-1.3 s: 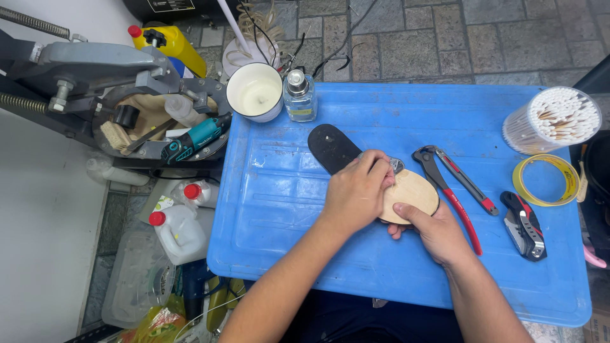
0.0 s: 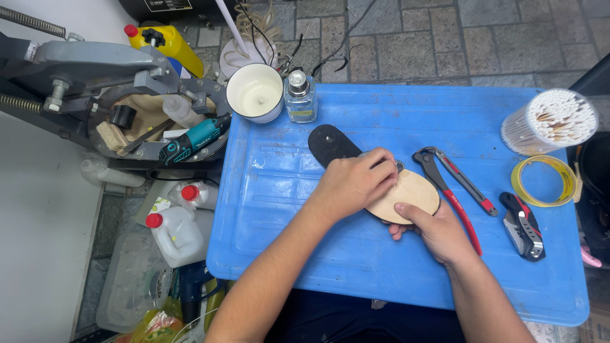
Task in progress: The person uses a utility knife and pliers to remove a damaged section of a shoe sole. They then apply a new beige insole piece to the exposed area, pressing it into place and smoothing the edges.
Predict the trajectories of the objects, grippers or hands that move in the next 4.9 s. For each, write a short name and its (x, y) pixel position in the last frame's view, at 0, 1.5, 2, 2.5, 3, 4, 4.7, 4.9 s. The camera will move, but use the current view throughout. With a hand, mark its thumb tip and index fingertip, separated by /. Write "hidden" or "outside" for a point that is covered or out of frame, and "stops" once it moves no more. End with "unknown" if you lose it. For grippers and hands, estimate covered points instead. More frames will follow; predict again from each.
black and beige shoe sole: (374, 176) (372, 176) (370, 175) (367, 175) (357, 183) (367, 173) stops
left hand: (395, 184)/(392, 175) (396, 188)/(396, 182) (389, 168)/(383, 163) (387, 177)/(376, 164) (383, 201)/(368, 179) (376, 217)/(332, 175) (372, 199)/(362, 185) (373, 199)/(363, 183)
right hand: (398, 206)/(392, 198) (397, 207)/(391, 200) (393, 209)/(387, 206) (402, 205)/(403, 196) (402, 221)/(423, 194) (377, 187)/(383, 175) (372, 182)/(374, 173) (373, 176)/(379, 169)

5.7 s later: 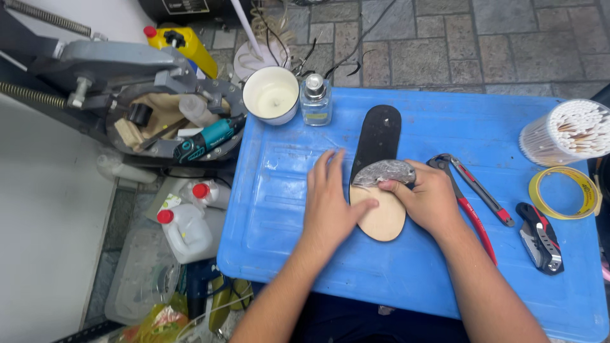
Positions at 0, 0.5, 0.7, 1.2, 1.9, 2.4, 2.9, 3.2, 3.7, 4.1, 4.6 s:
black and beige shoe sole: (377, 173) (380, 161) (382, 161) (384, 165) (383, 162) (390, 166) (394, 166) (394, 164) (389, 175) (388, 175) (390, 170)
left hand: (373, 201)/(346, 156) (373, 173)/(375, 158) (377, 169)/(377, 154) (385, 171)/(382, 164) (380, 164)/(373, 134) (403, 193)/(406, 168) (401, 175)/(403, 168) (395, 168)/(399, 160) (405, 188)/(405, 176) (401, 188)/(399, 175) (403, 181)/(401, 169)
right hand: (382, 182)/(384, 171) (389, 173)/(411, 147) (385, 184)/(390, 162) (385, 188)/(383, 175) (379, 193)/(380, 178) (394, 202)/(401, 178) (407, 190)/(400, 180) (407, 192)/(397, 180) (412, 207)/(415, 192) (410, 200)/(412, 193) (418, 197)/(415, 191)

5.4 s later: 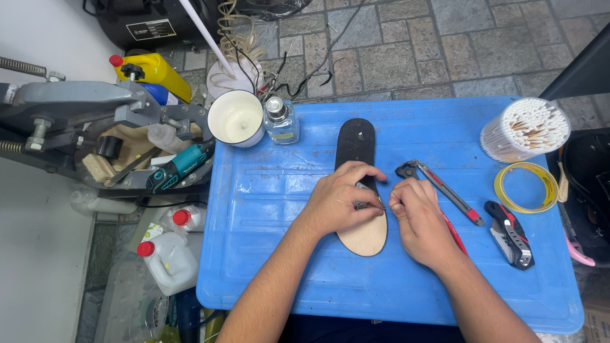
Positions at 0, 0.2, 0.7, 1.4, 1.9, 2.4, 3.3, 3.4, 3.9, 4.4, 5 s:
left hand: (378, 217)/(375, 211) (381, 216)/(376, 209) (376, 201)/(372, 198) (376, 208)/(372, 200) (367, 215)/(376, 210) (379, 218)/(377, 208) (377, 209)/(370, 205) (376, 208)/(370, 203) (382, 231)/(379, 195) (372, 203)/(369, 195) (351, 176)/(352, 177)
right hand: (396, 205)/(396, 205) (396, 202)/(395, 198) (378, 222)/(380, 205) (382, 222)/(387, 217) (386, 230)/(392, 222) (382, 220)/(388, 208) (375, 210)/(380, 200) (375, 209)/(380, 201) (390, 204)/(389, 204) (394, 200)/(392, 196) (372, 211)/(375, 201)

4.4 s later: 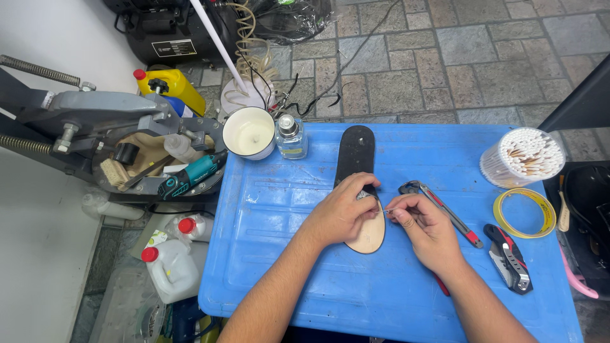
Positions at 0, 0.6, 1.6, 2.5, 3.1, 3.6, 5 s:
black and beige shoe sole: (358, 189) (356, 190) (371, 193) (371, 196) (373, 200) (366, 200) (383, 229)
left hand: (375, 216)/(372, 208) (356, 188)/(356, 190) (380, 210)/(370, 202) (385, 204)/(378, 209) (369, 203)/(356, 216) (395, 215)/(360, 217) (377, 223)/(356, 231)
right hand: (397, 214)/(395, 210) (375, 224)/(378, 214) (386, 216)/(381, 201) (388, 205)/(382, 201) (392, 205)/(383, 205) (384, 221)/(382, 208) (388, 234)/(389, 238)

